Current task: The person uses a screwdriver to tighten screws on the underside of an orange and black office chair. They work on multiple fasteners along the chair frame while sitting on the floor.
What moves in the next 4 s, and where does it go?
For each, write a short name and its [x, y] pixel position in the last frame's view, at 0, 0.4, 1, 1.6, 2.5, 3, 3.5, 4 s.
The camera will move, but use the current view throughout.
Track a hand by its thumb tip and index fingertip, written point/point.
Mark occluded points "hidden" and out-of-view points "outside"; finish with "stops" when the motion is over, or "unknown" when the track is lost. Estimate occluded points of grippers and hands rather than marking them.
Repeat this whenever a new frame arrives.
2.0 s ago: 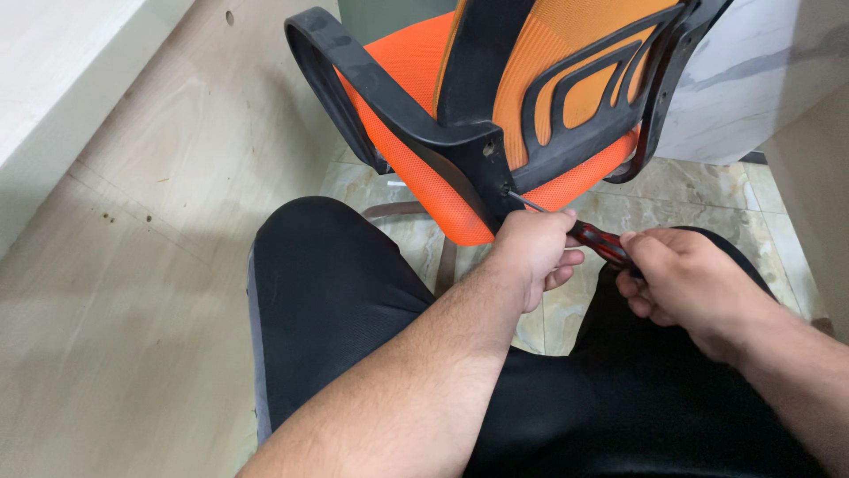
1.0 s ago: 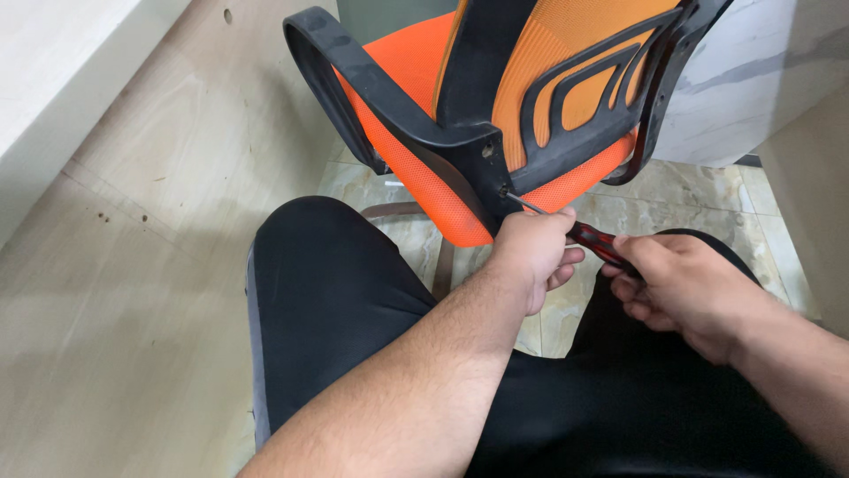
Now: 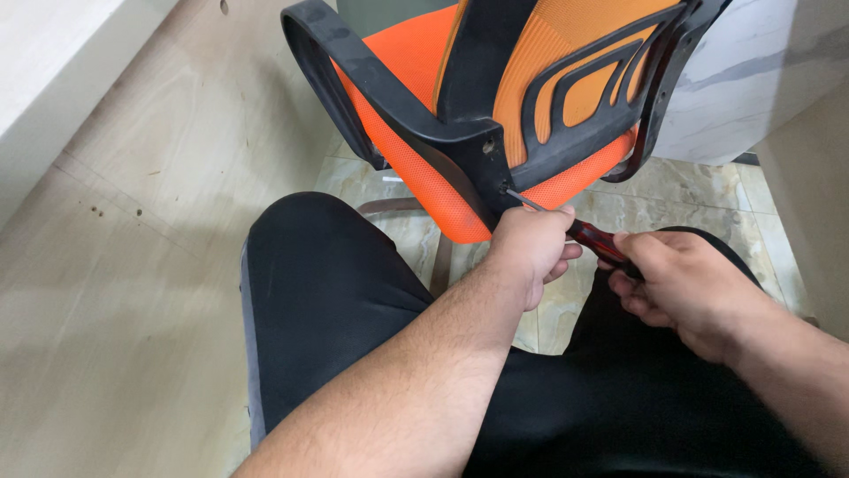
red and black screwdriver: [585, 234] [583, 237] [594, 198] [555, 206] [662, 168] [641, 198] [640, 209] [674, 212]
orange and black office chair: [509, 97] [509, 97] [512, 93] [524, 94] [526, 103] [530, 105] [532, 110] [548, 112]
left hand: [568, 207]/[567, 221] [566, 211]/[565, 223] [518, 205]/[504, 220] [532, 223]/[519, 204] [567, 186]/[543, 168] [569, 178]/[550, 158] [532, 159]/[536, 170] [586, 179]/[577, 161]
right hand: [608, 232]/[597, 261] [602, 239]/[587, 260] [621, 225]/[617, 209] [580, 230]/[572, 214] [679, 191]/[669, 178] [657, 226]/[651, 206] [658, 240]/[650, 229] [700, 243]/[694, 227]

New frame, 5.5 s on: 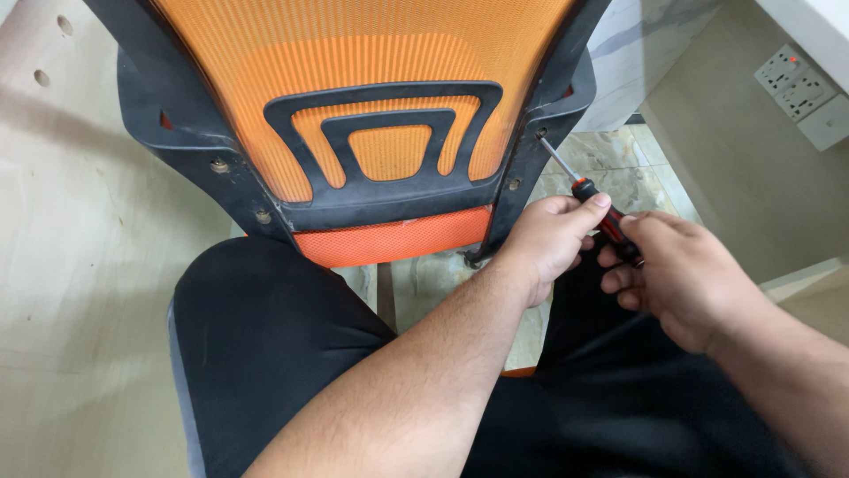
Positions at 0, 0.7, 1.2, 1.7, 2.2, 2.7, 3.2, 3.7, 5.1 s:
red and black screwdriver: [592, 199] [595, 194] [609, 209] [596, 207] [598, 203] [597, 200] [596, 202] [592, 198] [584, 203]
left hand: [608, 196]/[606, 220] [610, 201]/[608, 221] [624, 220]/[624, 235] [619, 208]/[624, 236] [607, 210]/[610, 225] [612, 202]/[617, 223] [615, 202]/[616, 222] [610, 199]/[603, 223] [602, 203]/[590, 224]
right hand: [629, 221]/[610, 235] [616, 237]/[616, 247] [639, 251]/[629, 260] [629, 240]/[609, 257] [634, 232]/[611, 244] [625, 223]/[593, 245] [628, 231]/[599, 254] [636, 235]/[614, 254] [595, 257]/[598, 259]

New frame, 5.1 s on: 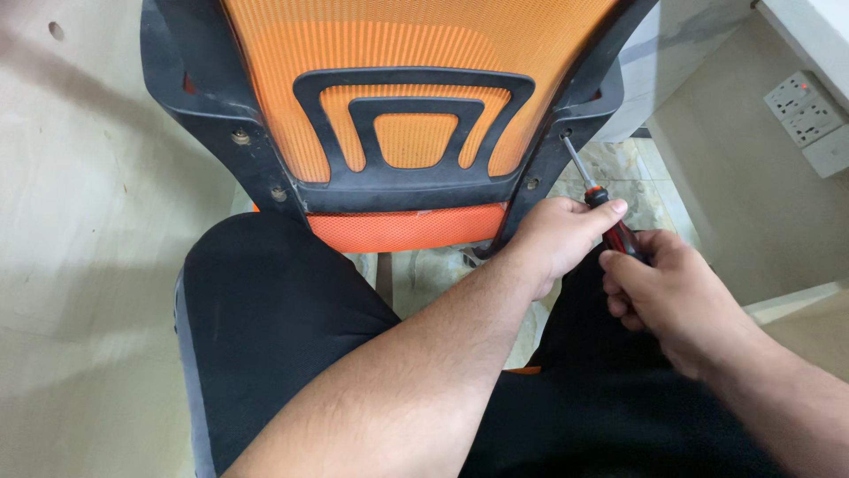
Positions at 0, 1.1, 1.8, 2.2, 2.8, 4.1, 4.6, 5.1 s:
left hand: [618, 203]/[603, 225] [619, 201]/[601, 218] [610, 200]/[604, 210] [606, 203]/[601, 210] [605, 200]/[601, 210] [602, 196]/[592, 220] [552, 221]/[546, 203] [611, 194]/[603, 219]
right hand: [609, 256]/[611, 259] [609, 240]/[609, 253] [606, 220]/[613, 221] [606, 220]/[618, 221] [624, 217]/[619, 226] [620, 230]/[596, 240] [617, 234]/[605, 252] [593, 238]/[595, 249]

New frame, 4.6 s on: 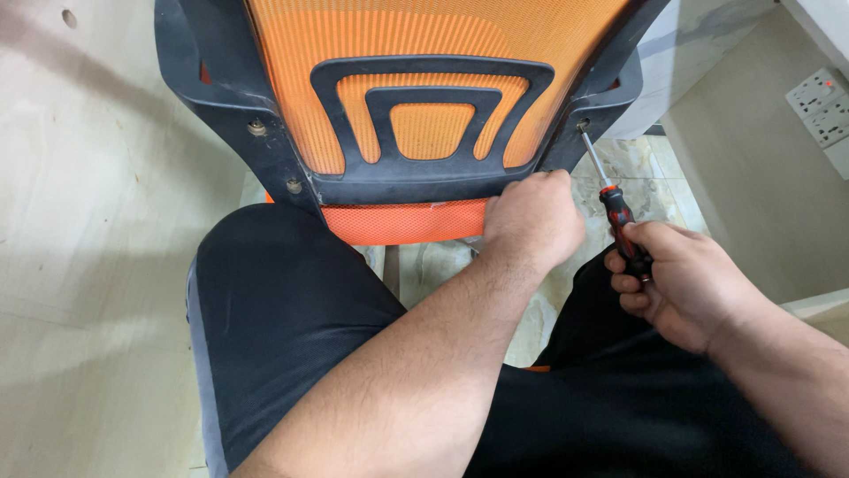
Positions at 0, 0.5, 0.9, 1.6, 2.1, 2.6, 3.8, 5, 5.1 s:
left hand: [564, 215]/[558, 197] [626, 187]/[616, 213] [622, 186]/[619, 219] [636, 189]/[626, 217] [632, 199]/[625, 224] [628, 194]/[610, 218] [633, 191]/[630, 223] [628, 190]/[624, 212] [630, 188]/[613, 207]
right hand: [632, 228]/[619, 247] [607, 232]/[608, 244] [627, 226]/[618, 241] [640, 208]/[617, 231] [628, 222]/[632, 234] [619, 230]/[622, 234] [635, 213]/[610, 231] [641, 202]/[614, 216] [644, 209]/[622, 228]

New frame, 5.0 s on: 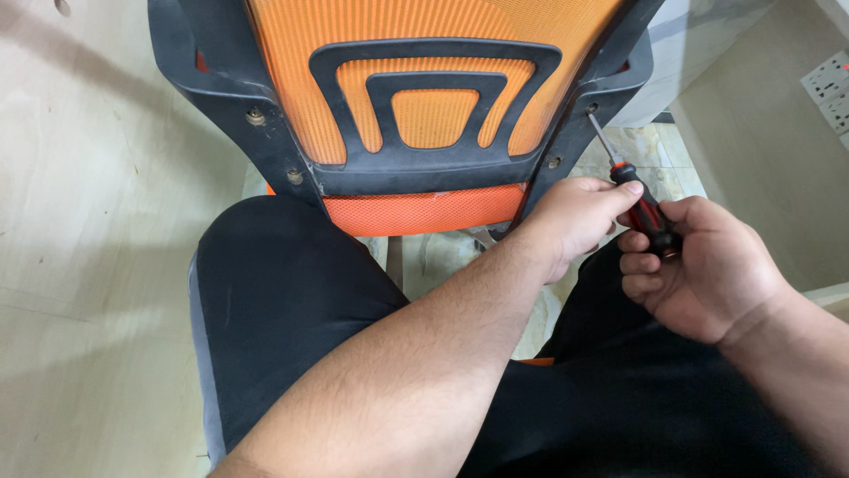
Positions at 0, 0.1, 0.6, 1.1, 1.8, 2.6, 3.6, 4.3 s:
left hand: [642, 184]/[635, 207] [644, 182]/[625, 201] [640, 185]/[622, 207] [634, 182]/[621, 204] [617, 178]/[619, 193] [613, 188]/[616, 190] [638, 185]/[615, 204] [639, 196]/[627, 216]
right hand: [656, 197]/[627, 210] [658, 204]/[635, 223] [630, 231]/[645, 224] [631, 236]/[652, 195] [633, 234]/[627, 190] [622, 248]/[612, 197] [634, 233]/[638, 237] [650, 215]/[631, 221]

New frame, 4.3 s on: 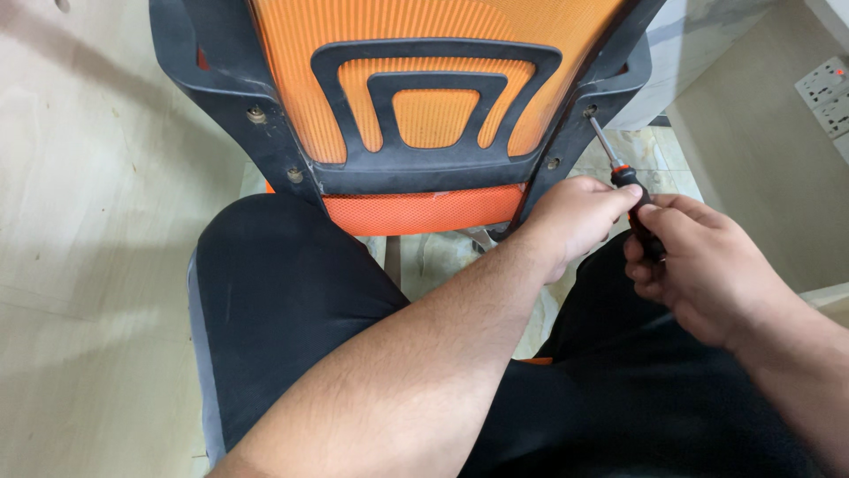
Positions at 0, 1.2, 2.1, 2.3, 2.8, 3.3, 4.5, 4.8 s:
red and black screwdriver: [626, 183] [618, 209] [605, 220] [608, 223] [606, 222] [610, 218] stops
left hand: [638, 191]/[627, 212] [574, 218]/[555, 216] [611, 199]/[606, 232] [609, 199]/[600, 236] [610, 193]/[591, 224] [609, 188]/[606, 218] [608, 192]/[613, 216] [607, 189]/[613, 216]
right hand: [649, 210]/[631, 216] [635, 242]/[657, 222] [637, 235]/[620, 251] [615, 255]/[634, 245] [611, 253]/[630, 232] [622, 252]/[638, 232] [642, 215]/[616, 256] [631, 233]/[631, 266]

